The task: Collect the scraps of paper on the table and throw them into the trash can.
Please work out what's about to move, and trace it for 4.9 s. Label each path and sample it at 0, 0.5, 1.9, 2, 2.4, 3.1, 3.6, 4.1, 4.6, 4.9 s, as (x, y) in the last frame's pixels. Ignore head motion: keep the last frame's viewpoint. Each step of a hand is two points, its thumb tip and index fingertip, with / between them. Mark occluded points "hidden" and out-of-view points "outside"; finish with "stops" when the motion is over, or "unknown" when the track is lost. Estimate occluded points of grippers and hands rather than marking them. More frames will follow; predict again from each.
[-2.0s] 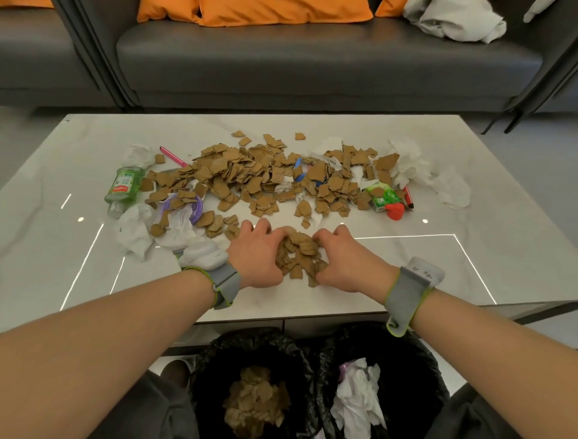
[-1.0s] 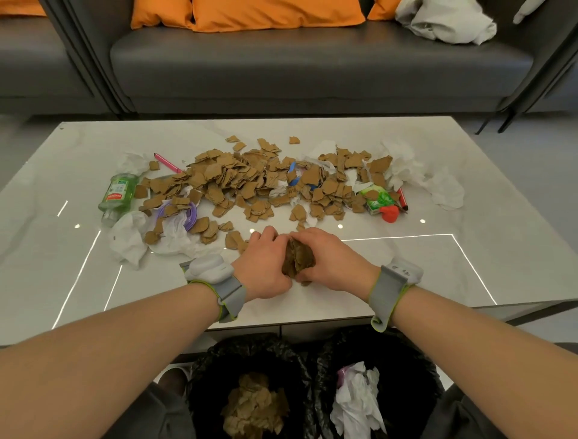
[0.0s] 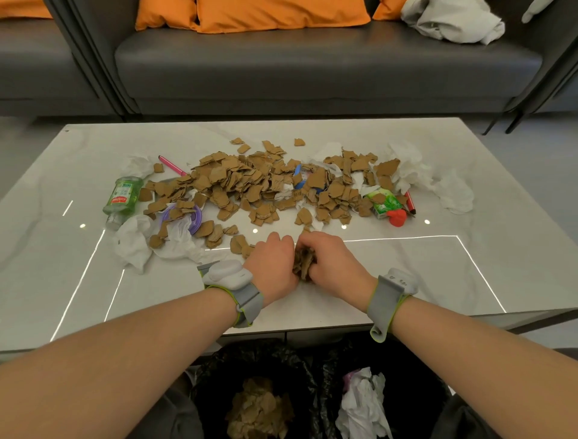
handful of brown cardboard scraps: (303, 261) (302, 262) (300, 263) (299, 261) (298, 244) (263, 367) (252, 427) (246, 434) hidden hidden
left hand: (297, 266)/(288, 249) (283, 257)/(281, 247) (293, 268)/(292, 252) (289, 266)/(290, 251) (278, 255)/(279, 246) (231, 390)/(244, 373) (240, 419)/(239, 399) (251, 292)/(250, 258) (254, 260)/(254, 233) (258, 257)/(256, 241)
right hand: (314, 264)/(301, 258) (312, 252)/(304, 246) (305, 267)/(298, 253) (304, 269)/(300, 256) (309, 251)/(312, 244) (267, 385)/(267, 371) outside/(253, 386) (307, 282)/(301, 272) (304, 265)/(285, 255) (299, 265)/(273, 259)

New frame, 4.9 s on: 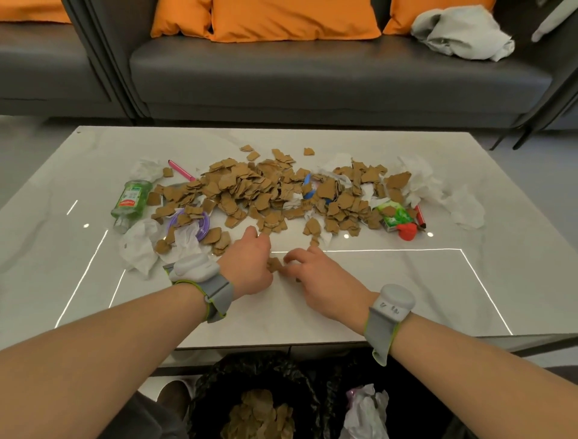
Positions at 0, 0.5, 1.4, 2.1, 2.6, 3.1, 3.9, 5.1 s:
handful of brown cardboard scraps: hidden (343, 214) (333, 236) (331, 260) (331, 270) (328, 277) (326, 255) (256, 430)
left hand: (266, 266)/(265, 250) (284, 264)/(290, 251) (317, 261)/(328, 211) (314, 269)/(323, 229) (317, 292)/(325, 236) (321, 285)/(319, 259) (305, 262)/(305, 254) outside/(239, 413)
right hand: (307, 277)/(281, 269) (354, 229)/(345, 197) (347, 249)/(338, 223) (352, 267)/(330, 235) (331, 301)/(336, 245) (335, 282)/(321, 263) (331, 262)/(332, 254) outside/(259, 409)

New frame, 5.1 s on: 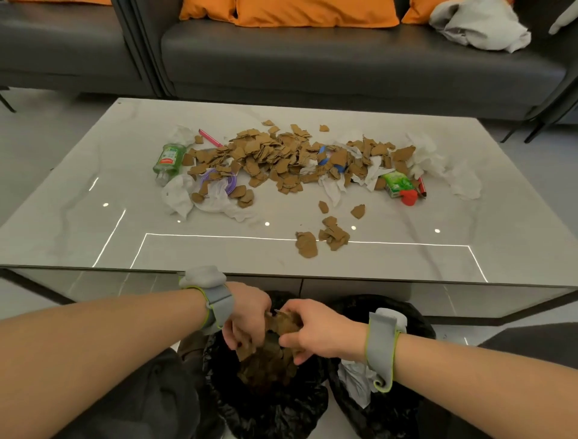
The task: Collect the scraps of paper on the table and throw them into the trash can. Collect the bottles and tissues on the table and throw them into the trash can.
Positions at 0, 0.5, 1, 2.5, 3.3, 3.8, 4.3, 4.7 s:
handful of brown cardboard scraps: (274, 330) (272, 348) hidden hidden hidden hidden hidden hidden
handful of brown cardboard scraps: (325, 235) (325, 235) (332, 224) (320, 234) (291, 246) (282, 344) (253, 355) hidden
left hand: (261, 345)/(258, 326) (312, 244)/(310, 233) (319, 238)/(328, 204) (312, 242)/(309, 230) (285, 262)/(284, 250) (268, 355)/(275, 319) (239, 235)/(244, 239) (199, 188)/(178, 174)
right hand: (278, 340)/(275, 322) (330, 227)/(326, 218) (338, 229)/(336, 204) (320, 240)/(318, 232) (297, 260)/(295, 251) (293, 348)/(281, 329) (286, 267)/(271, 263) (218, 197)/(231, 192)

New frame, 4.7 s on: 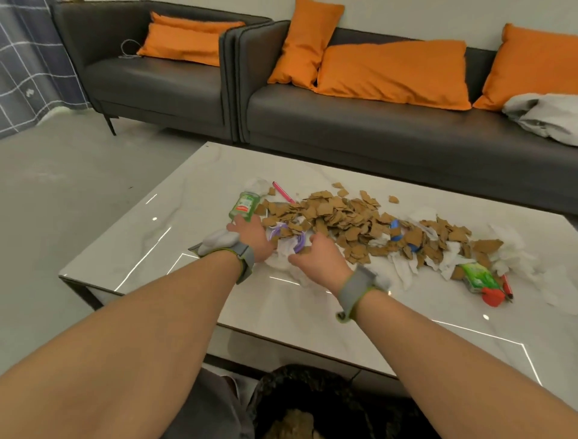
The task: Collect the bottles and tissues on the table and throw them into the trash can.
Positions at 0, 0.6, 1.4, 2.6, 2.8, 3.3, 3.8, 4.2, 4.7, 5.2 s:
green plastic bottle: (244, 205) (244, 205) (248, 207) (285, 228) (279, 235) (260, 268) (271, 261) (297, 249) (266, 269) (265, 269)
thin white tissue sheet: (284, 256) (297, 254) (298, 255) (344, 257) (308, 258) (310, 264) (323, 251) (378, 254) (423, 318) (417, 338)
purple plastic ring toy: (288, 236) (282, 227) (293, 223) (349, 235) (295, 230) (301, 242) (323, 232) (375, 233) (408, 291) hidden
crumpled off-white tissue: hidden hidden hidden (298, 230) (298, 230) (298, 230) (309, 222) (347, 228) (392, 275) (387, 284)
gray slotted soap dish: hidden hidden hidden hidden hidden (283, 204) (283, 204) (284, 208) (285, 213) (282, 220)
left hand: (271, 243)/(253, 225) (238, 229)/(222, 223) (232, 198)/(219, 202) (281, 168)/(271, 186) (278, 175)/(270, 193) (292, 234)/(282, 233) (301, 223)/(290, 227) (326, 205)/(322, 215) (294, 233)/(289, 225) (287, 231)/(282, 227)
right hand: (291, 259)/(303, 255) (301, 242)/(303, 244) (302, 235)/(311, 235) (362, 247)/(354, 236) (307, 228)/(301, 229) (315, 242)/(304, 246) (330, 238)/(318, 224) (385, 245)/(372, 228) (422, 297)/(408, 272) (403, 305)/(395, 303)

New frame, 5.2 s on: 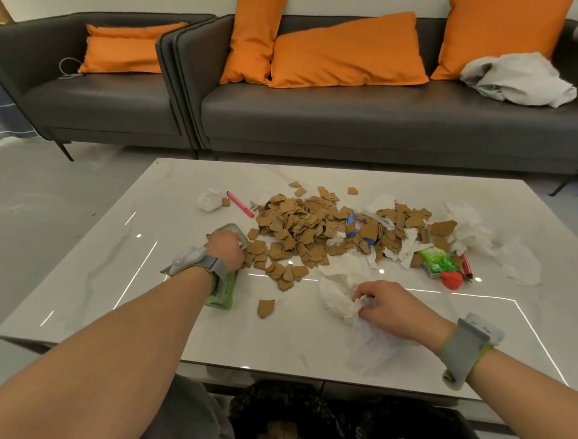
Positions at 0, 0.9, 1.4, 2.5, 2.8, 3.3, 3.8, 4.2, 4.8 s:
green plastic bottle: (223, 287) (257, 261) (271, 273) (293, 291) (325, 334) outside outside outside hidden
crumpled white tissue: hidden (240, 256) (254, 262) (276, 280) (309, 318) (347, 416) outside outside hidden
thin white tissue sheet: (375, 340) (374, 312) (408, 293) (394, 310) (441, 377) outside outside outside hidden
crumpled off-white tissue: (341, 287) (351, 272) (356, 288) (387, 275) (454, 338) outside outside stops
gray slotted soap dish: (231, 235) (287, 227) (308, 238) (331, 255) (380, 304) (430, 429) outside outside outside
left hand: (238, 246)/(234, 242) (268, 220)/(275, 218) (284, 228)/(295, 229) (309, 242)/(317, 248) (356, 279)/(362, 288) (415, 387)/(407, 399) (436, 432)/outside outside (420, 389)/(440, 391)
right hand: (359, 307)/(350, 306) (371, 277)/(367, 270) (395, 258)/(380, 248) (396, 276)/(382, 274) (435, 341)/(424, 333) outside/(430, 438) outside (501, 423)/(497, 426) (460, 342)/(449, 344)

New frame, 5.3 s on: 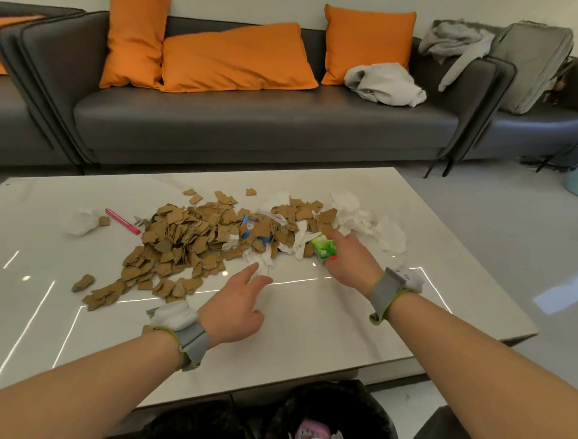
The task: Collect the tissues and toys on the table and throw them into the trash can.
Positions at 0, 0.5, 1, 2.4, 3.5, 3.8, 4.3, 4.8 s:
green tissue packet: (323, 247) (313, 249) (312, 252) (325, 245) (315, 244) (332, 233) (343, 224) (352, 223)
small red plastic toy: (332, 258) (324, 262) (316, 265) (342, 269) (332, 267) (343, 258) (356, 254) (368, 251)
blue plastic toy: (252, 230) (252, 230) (252, 230) (264, 232) (273, 233) (280, 232) (258, 225) (256, 250)
long white tissue strip: (259, 260) (259, 260) (259, 260) (244, 237) (259, 265) (257, 271) (258, 266) (264, 298)
left hand: (259, 308)/(273, 275) (255, 286)/(267, 271) (255, 286)/(274, 269) (223, 227)/(225, 221) (243, 243)/(256, 216) (290, 244)/(269, 218) (280, 205)/(265, 215) (262, 228)/(268, 239)
right hand: (330, 260)/(327, 233) (315, 261)/(317, 238) (311, 262)/(311, 250) (335, 237)/(315, 252) (323, 235)/(309, 246) (339, 230)/(325, 240) (336, 234)/(350, 215) (352, 237)/(356, 218)

